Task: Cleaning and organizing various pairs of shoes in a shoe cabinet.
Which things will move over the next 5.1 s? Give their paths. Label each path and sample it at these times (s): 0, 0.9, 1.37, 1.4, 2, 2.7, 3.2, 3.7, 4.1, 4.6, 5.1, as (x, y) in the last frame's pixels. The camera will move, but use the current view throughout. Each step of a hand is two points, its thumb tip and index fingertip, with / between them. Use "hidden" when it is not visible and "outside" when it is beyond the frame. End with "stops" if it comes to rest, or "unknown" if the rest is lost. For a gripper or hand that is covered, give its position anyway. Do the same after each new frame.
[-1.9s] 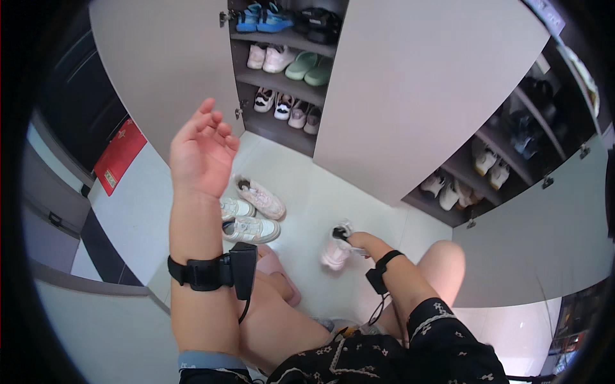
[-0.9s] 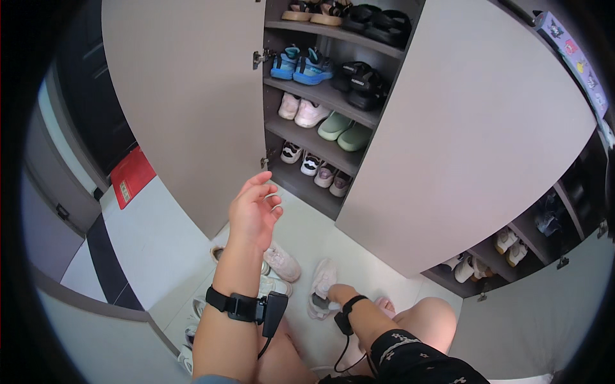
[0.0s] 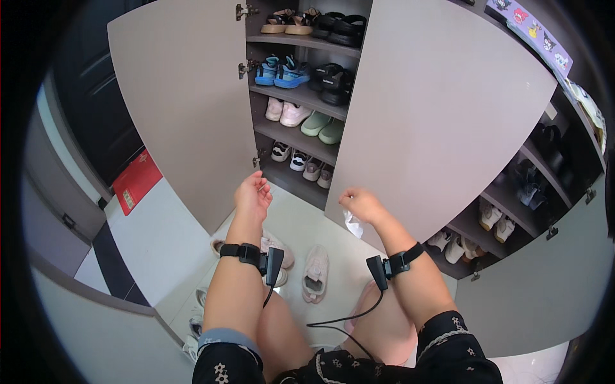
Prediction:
white cleaning wipe: (353, 225) (346, 238) (352, 237) (352, 238) (350, 242) (346, 243) (342, 244) (297, 205) (252, 175) (187, 145) (250, 199)
left hand: (259, 177)/(260, 172) (256, 158)/(259, 153) (238, 155)/(241, 150) (238, 155)/(241, 151) (233, 156)/(237, 151) (208, 161)/(212, 155) (212, 162)/(216, 156) (238, 164)/(243, 161) (249, 163)/(250, 155) (191, 136)/(197, 125) (251, 192)/(252, 188)
right hand: (339, 199)/(341, 201) (324, 219)/(329, 220) (330, 222)/(336, 222) (331, 223)/(336, 224) (328, 231)/(333, 230) (323, 232)/(328, 231) (320, 231)/(325, 230) (296, 196)/(294, 192) (249, 177)/(251, 164) (304, 198)/(304, 199) (301, 180)/(306, 168)

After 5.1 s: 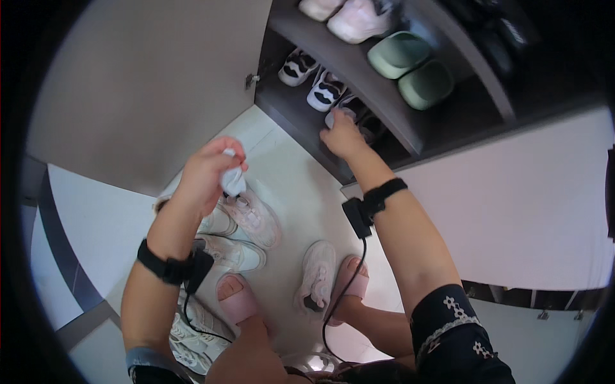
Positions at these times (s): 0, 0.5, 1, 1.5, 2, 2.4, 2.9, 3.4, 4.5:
pale pink sneaker: (254, 217) (254, 217) (253, 214) (243, 201) (247, 189) stops
white cleaning wipe: (233, 178) (201, 188) (201, 189) (200, 190) (199, 190) (204, 192) (213, 183) hidden hidden
black and white sneaker: (298, 67) (295, 65) (279, 91) (266, 123) (266, 123) (266, 123) (266, 123) (264, 119) (243, 119)
black and white sneaker: (327, 90) (320, 95) (311, 117) (299, 132) (265, 139) (265, 139) (265, 139) (296, 137) (287, 136)
left hand: (236, 159)/(240, 152) (202, 180)/(200, 174) (230, 189)/(243, 176) (212, 202)/(219, 191) (190, 207)/(199, 184) (200, 206)/(208, 184) (212, 188)/(218, 163) (257, 170)/(268, 148) (230, 185)/(235, 180)
right hand: (326, 129)/(337, 108) (299, 83)/(315, 55) (292, 114)/(299, 99) (273, 184)/(273, 164) (175, 323)/(203, 310) (211, 349)/(225, 335) (235, 226)/(239, 221) (303, 186)/(297, 176) (288, 167)/(321, 159)

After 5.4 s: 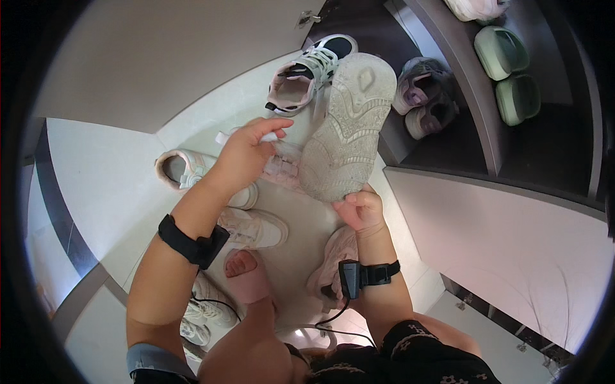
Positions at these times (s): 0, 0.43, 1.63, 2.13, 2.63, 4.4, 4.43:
white cleaning wipe: (268, 137) (279, 150) (277, 125) (347, 72) (349, 58) (246, 166) (246, 169)
black and white sneaker: (307, 75) (307, 75) (282, 95) (364, 38) (369, 21) (363, 21) (363, 21)
black and white sneaker: (348, 127) (338, 118) (335, 44) (431, 84) (423, 57) outside outside
gray and lilac dial sneaker: (418, 84) (418, 84) (418, 84) (418, 84) (418, 84) (339, 135) (339, 139)
gray and lilac dial sneaker: (431, 116) (431, 116) (431, 116) (431, 116) (431, 116) (382, 134) (381, 136)
left hand: (265, 146)/(287, 126) (278, 163)/(300, 131) (277, 93)/(274, 95) (344, 50)/(345, 56) (353, 36)/(331, 25) (248, 176)/(250, 161) (248, 178)/(250, 164)
right hand: (349, 195)/(336, 159) (346, 197)/(320, 154) (326, 83)/(318, 72) (451, 114)/(432, 93) (444, 83)/(425, 68) (353, 188)/(363, 173) (351, 191)/(361, 177)

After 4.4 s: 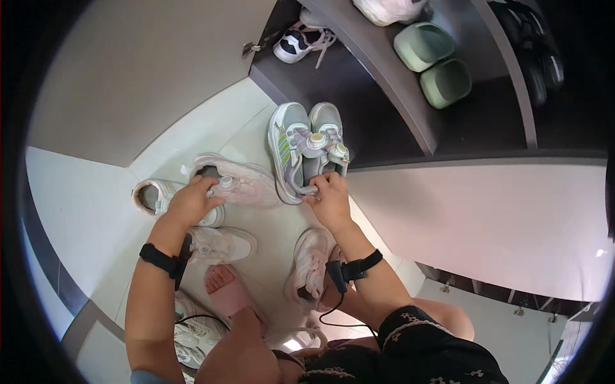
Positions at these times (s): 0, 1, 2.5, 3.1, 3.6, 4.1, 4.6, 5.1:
pale pink sneaker: (240, 181) (217, 170) stops
white cleaning wipe: (213, 189) (243, 195) (346, 114) (360, 105) (231, 130) (355, 117) (236, 131) (360, 129)
gray and lilac dial sneaker: (291, 152) (264, 212) stops
gray and lilac dial sneaker: (329, 143) (295, 216) stops
left hand: (217, 197)/(217, 184) (231, 188)/(240, 169) (219, 178)/(224, 179) (230, 167)/(236, 167) (234, 162)/(240, 163) (236, 161)/(242, 162) (222, 161)/(229, 163) (227, 157)/(232, 161)
right hand: (310, 197)/(316, 183) (272, 255)/(273, 232) (323, 141)/(331, 117) (339, 97)/(358, 95) (253, 128)/(247, 121) (342, 127)/(360, 123) (264, 149)/(259, 130) (337, 146)/(357, 134)

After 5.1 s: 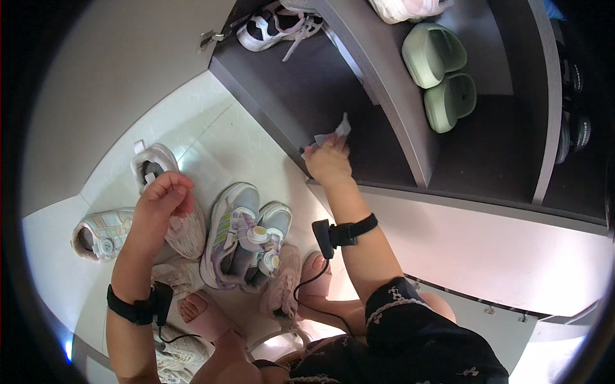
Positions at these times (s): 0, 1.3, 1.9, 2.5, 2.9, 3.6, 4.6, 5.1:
white cleaning wipe: (335, 132) (330, 38) (198, 156) (333, 123) (270, 86) (310, 111) (288, 124) (358, 117)
left hand: (182, 186)/(188, 189) (174, 182)/(180, 182) (172, 180)/(179, 182) (174, 176)/(181, 176) (173, 177)/(180, 178) (172, 175)/(179, 177) (175, 174)/(181, 176) (175, 174)/(183, 175)
right hand: (309, 152)/(332, 137) (318, 41)/(323, 33) (215, 138)/(203, 131) (312, 120)/(334, 122) (278, 121)/(279, 99) (300, 142)/(308, 124) (297, 151)/(292, 136) (332, 134)/(342, 124)

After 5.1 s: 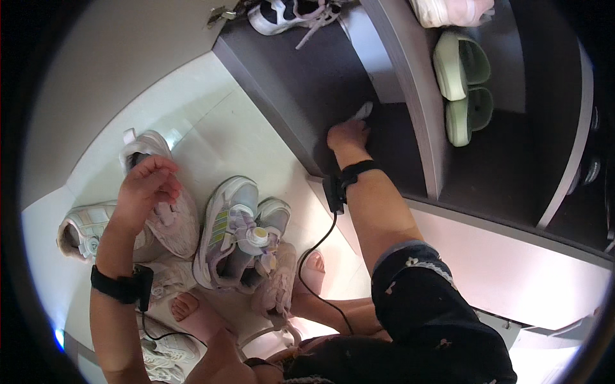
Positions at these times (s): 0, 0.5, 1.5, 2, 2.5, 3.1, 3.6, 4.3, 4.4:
white cleaning wipe: (361, 113) (270, 184) hidden hidden (313, 141) (324, 60) (310, 67) (259, 250) (258, 247)
gray and lilac dial sneaker: (226, 231) (226, 231) (224, 222) (230, 185) (227, 194) (229, 200) (229, 200) (200, 173) (205, 171)
gray and lilac dial sneaker: (265, 240) (265, 240) (257, 234) (283, 212) (319, 122) (316, 44) (314, 41) (320, 59) (320, 59)
left hand: (165, 168)/(174, 169) (162, 180)/(170, 181) (222, 284)/(226, 268) (215, 263)/(215, 252) (214, 251)/(221, 243) (216, 263)/(220, 255) (217, 265)/(221, 257) (153, 225)/(189, 200) (149, 223)/(184, 202)
right hand: (333, 129)/(344, 119) (282, 192)/(284, 188) (246, 260)/(262, 256) (300, 221)/(306, 222) (335, 117)/(329, 131) (333, 44)/(323, 58) (324, 42)/(321, 64) (249, 224)/(231, 207) (248, 221)/(237, 196)

